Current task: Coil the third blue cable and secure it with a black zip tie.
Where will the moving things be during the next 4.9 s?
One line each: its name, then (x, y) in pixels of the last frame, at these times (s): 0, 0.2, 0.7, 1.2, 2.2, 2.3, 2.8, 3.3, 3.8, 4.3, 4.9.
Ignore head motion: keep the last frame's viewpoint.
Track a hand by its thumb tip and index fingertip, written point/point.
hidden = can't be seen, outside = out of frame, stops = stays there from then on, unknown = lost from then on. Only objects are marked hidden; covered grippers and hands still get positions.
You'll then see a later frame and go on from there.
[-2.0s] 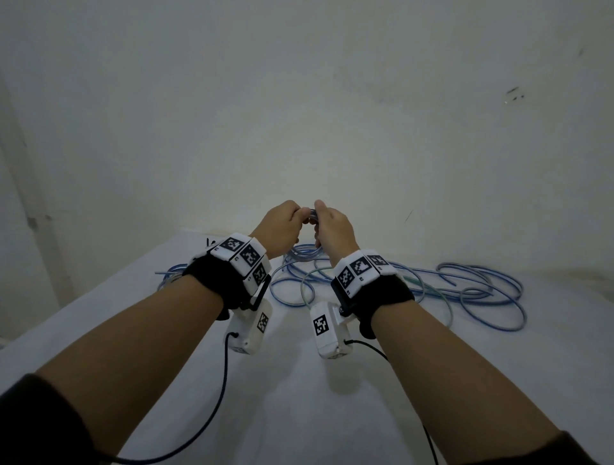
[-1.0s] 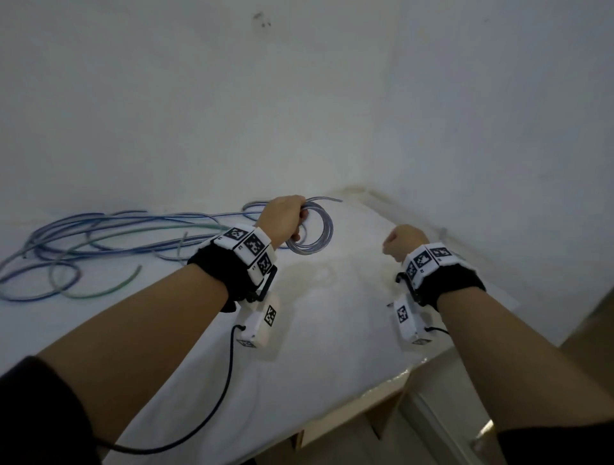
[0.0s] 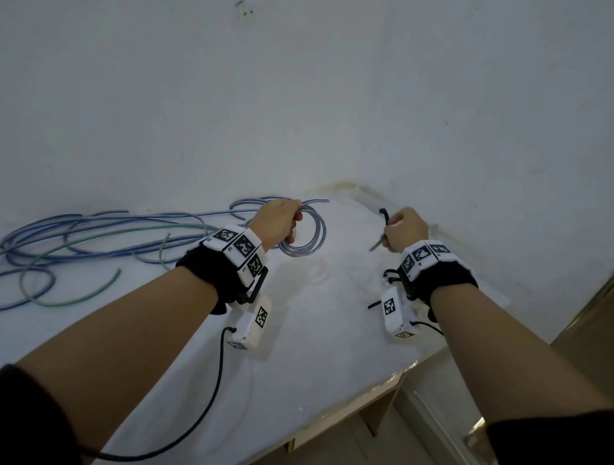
coiled blue cable: (303, 230) (269, 221) (95, 198) outside outside outside outside outside outside outside outside
black zip tie: (385, 228) (315, 185) (111, 174) outside outside outside outside outside outside outside outside
left hand: (297, 201)/(299, 218) (256, 191)/(262, 210) (62, 164)/(83, 187) outside outside outside outside outside outside outside outside
right hand: (392, 230)/(387, 229) (324, 201)/(315, 195) (104, 190)/(99, 206) outside outside outside outside outside outside outside outside

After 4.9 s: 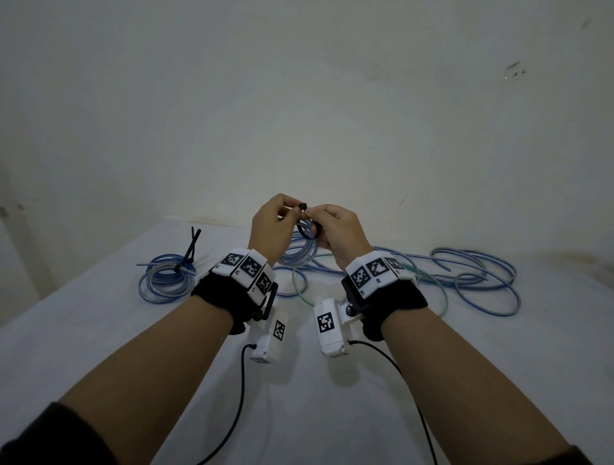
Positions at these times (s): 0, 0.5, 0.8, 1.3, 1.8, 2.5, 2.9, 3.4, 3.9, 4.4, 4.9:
coiled blue cable: (297, 245) (307, 242) (305, 245) (293, 252) (274, 255) (266, 258) (267, 261) (262, 261) (257, 254) (261, 258) (267, 260)
black zip tie: (309, 226) (318, 224) (317, 226) (306, 233) (289, 230) (277, 230) (282, 227) (277, 227) (266, 217) (273, 217) (281, 217)
left hand: (295, 207)/(302, 205) (304, 204)/(313, 200) (305, 207)/(314, 205) (299, 214)/(301, 220) (283, 215)/(284, 224) (275, 220)/(275, 226) (279, 224)/(278, 232) (272, 220)/(272, 229) (260, 209)/(263, 216) (268, 216)/(269, 224) (267, 204)/(262, 204)
right hand: (307, 211)/(302, 217) (317, 207)/(311, 214) (316, 207)/(314, 216) (303, 210)/(298, 213) (288, 214)/(286, 220) (271, 206)/(274, 220) (279, 210)/(279, 221) (268, 210)/(270, 223) (257, 204)/(257, 221) (271, 216)/(265, 222) (284, 208)/(278, 216)

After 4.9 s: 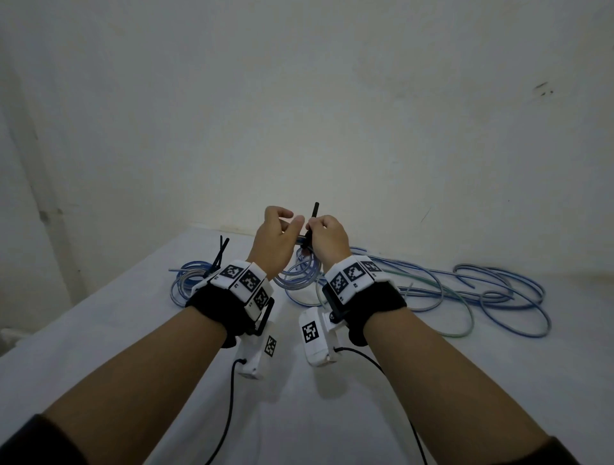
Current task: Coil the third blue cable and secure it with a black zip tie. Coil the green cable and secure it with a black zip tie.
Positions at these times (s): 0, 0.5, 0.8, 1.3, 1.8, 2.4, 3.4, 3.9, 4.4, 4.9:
coiled blue cable: (297, 269) (292, 271) (294, 267) (273, 245) (221, 267) (187, 306) (177, 306) stops
black zip tie: (311, 228) (306, 228) (308, 220) (272, 201) (222, 221) (208, 266) (218, 270) stops
green cable: (443, 289) (443, 289) (443, 289) (443, 289) (443, 289) (443, 289) (443, 289) (443, 289) (443, 289) (502, 256)
left hand: (297, 215)/(292, 216) (296, 225)/(294, 235) (298, 226)/(300, 232) (271, 209)/(272, 213) (204, 229)/(205, 226) (182, 279)/(173, 274) (329, 244)/(329, 245) (422, 285)/(416, 285) (427, 300)/(422, 300) (429, 292)/(424, 282)
right hand: (313, 220)/(307, 227) (302, 227)/(300, 234) (304, 223)/(304, 228) (285, 201)/(296, 202) (228, 243)/(225, 240) (198, 289)/(197, 289) (356, 258)/(357, 267) (480, 303)/(480, 304) (467, 317)/(480, 321) (474, 235)/(471, 244)

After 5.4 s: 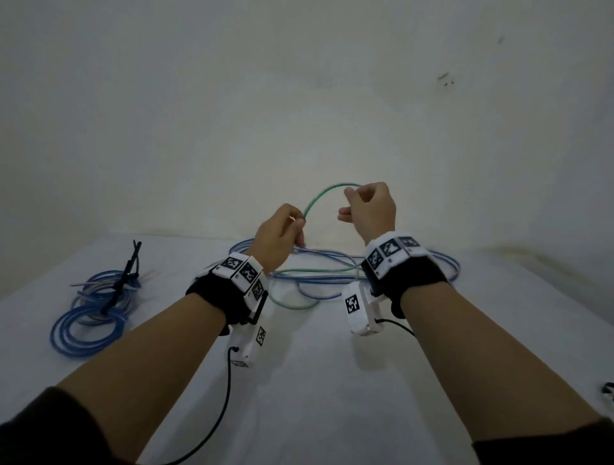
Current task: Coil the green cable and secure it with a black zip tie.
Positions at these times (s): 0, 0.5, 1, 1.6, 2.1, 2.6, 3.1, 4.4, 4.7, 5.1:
green cable: (331, 189) (287, 190) (279, 187) (280, 186) (260, 206) (251, 222) (224, 204) (228, 201) (225, 201) (222, 202)
left hand: (299, 220)/(302, 224) (272, 216)/(286, 237) (256, 199)/(269, 205) (243, 175)/(257, 184) (259, 196)/(264, 202) (244, 210)/(254, 230) (203, 186)/(209, 202) (212, 196)/(219, 217) (208, 196)/(215, 212) (209, 196)/(209, 210)
right hand: (350, 188)/(360, 191) (314, 186)/(309, 195) (300, 218)/(308, 226) (304, 239)/(304, 241) (270, 229)/(265, 234) (255, 214)/(261, 218) (251, 223)/(245, 224) (285, 210)/(274, 209) (277, 213)/(272, 213) (272, 218)/(266, 221)

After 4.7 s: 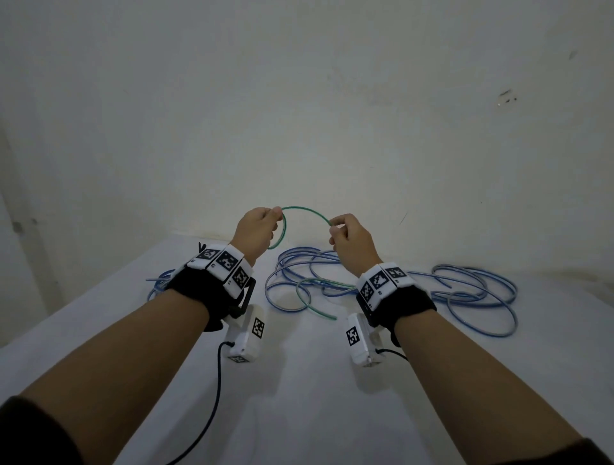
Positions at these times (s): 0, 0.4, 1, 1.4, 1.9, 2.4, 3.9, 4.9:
green cable: (296, 211) (291, 212) (293, 208) (282, 214) (304, 195) (288, 204) (312, 203) (323, 242)
left hand: (276, 206)/(282, 221) (276, 206)/(275, 219) (286, 208)/(279, 219) (267, 197)/(267, 208) (290, 195)/(291, 211) (273, 179)/(280, 189) (283, 180)/(291, 195) (313, 235)/(307, 255)
right hand: (337, 225)/(330, 224) (331, 229)/(325, 231) (347, 220)/(345, 225) (321, 250)/(313, 259) (376, 187)/(371, 184) (327, 242)/(321, 248) (345, 260)/(333, 257) (342, 234)/(340, 239)

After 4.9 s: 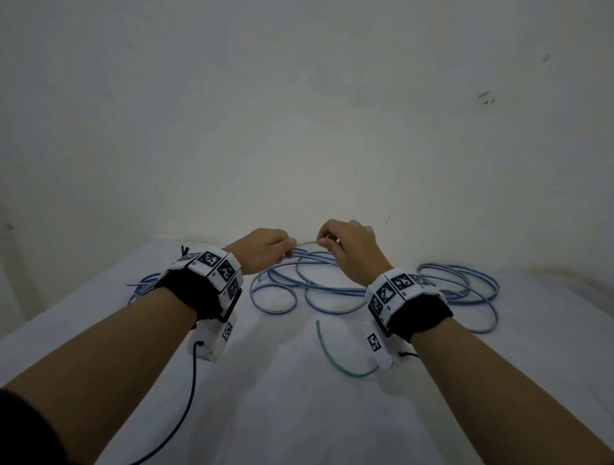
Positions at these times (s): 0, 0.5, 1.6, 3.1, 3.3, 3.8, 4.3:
green cable: (305, 244) (280, 235) (275, 226) (298, 223) (294, 228) (283, 239) (296, 248)
left hand: (294, 236)/(289, 257) (268, 199)/(267, 220) (270, 215)/(274, 225) (272, 213)/(282, 222) (271, 221)/(284, 228) (271, 225)/(282, 229) (290, 234)/(297, 245)
right hand: (323, 235)/(322, 240) (307, 223)/(304, 235) (279, 257)/(280, 253) (314, 247)/(320, 243) (314, 255)/(311, 245) (298, 260)/(299, 259) (299, 258)/(304, 258)

